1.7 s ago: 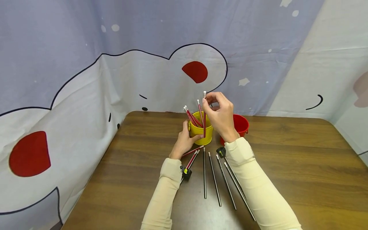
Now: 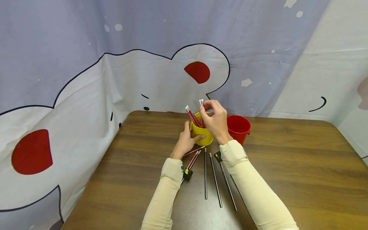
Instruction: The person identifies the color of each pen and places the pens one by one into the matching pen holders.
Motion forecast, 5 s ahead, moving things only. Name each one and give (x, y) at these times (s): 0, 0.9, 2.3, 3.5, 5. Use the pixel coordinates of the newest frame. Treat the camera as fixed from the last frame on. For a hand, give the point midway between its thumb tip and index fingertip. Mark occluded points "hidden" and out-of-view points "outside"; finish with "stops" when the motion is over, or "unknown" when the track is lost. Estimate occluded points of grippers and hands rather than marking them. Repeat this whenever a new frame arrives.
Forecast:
black pencil with white eraser: (191, 166) (191, 166) (191, 166) (188, 180) (199, 181)
right hand: (201, 106) (201, 118) (194, 156) (197, 161) (202, 160)

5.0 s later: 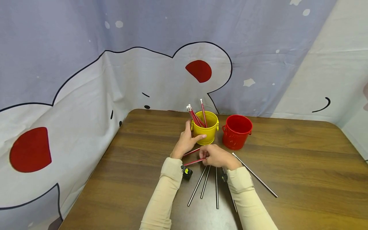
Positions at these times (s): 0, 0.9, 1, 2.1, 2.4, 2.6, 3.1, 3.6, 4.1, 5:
red pencil with white eraser: (194, 162) (198, 157) (198, 157) (205, 148) (209, 146) (210, 146) (209, 147) (210, 140) (210, 127) (210, 106)
right hand: (202, 160) (205, 155) (205, 154) (209, 138) (210, 135) (210, 134) (207, 134) (209, 126) (208, 111) (209, 91)

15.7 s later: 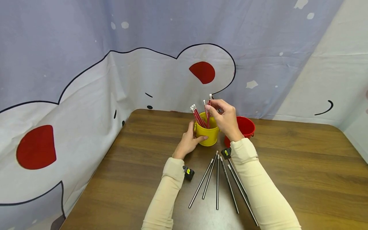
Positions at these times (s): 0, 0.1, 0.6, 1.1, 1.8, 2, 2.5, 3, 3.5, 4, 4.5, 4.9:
red pencil with white eraser: (209, 113) (209, 115) (207, 118) (207, 120) (207, 121) (206, 121) hidden hidden hidden hidden hidden hidden
left hand: (201, 126) (201, 127) (202, 127) (201, 127) (201, 127) (201, 127) (201, 127) (202, 127) (200, 128) (202, 147) (206, 165) (206, 167)
right hand: (206, 106) (206, 108) (204, 116) (204, 119) (203, 123) (204, 122) (219, 123) (240, 123) (246, 126) stops

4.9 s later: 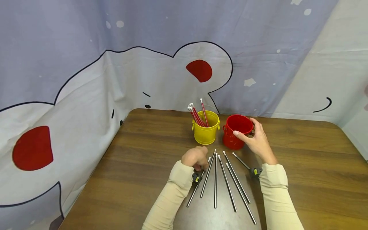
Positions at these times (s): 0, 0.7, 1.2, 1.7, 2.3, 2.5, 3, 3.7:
black pencil with white eraser: (198, 182) (199, 182) (203, 179) (206, 175) (212, 165) (211, 158) (215, 142) (219, 135)
left hand: (203, 166) (205, 163) (207, 163) (211, 158) (216, 150) (215, 143) (216, 134) (221, 124)

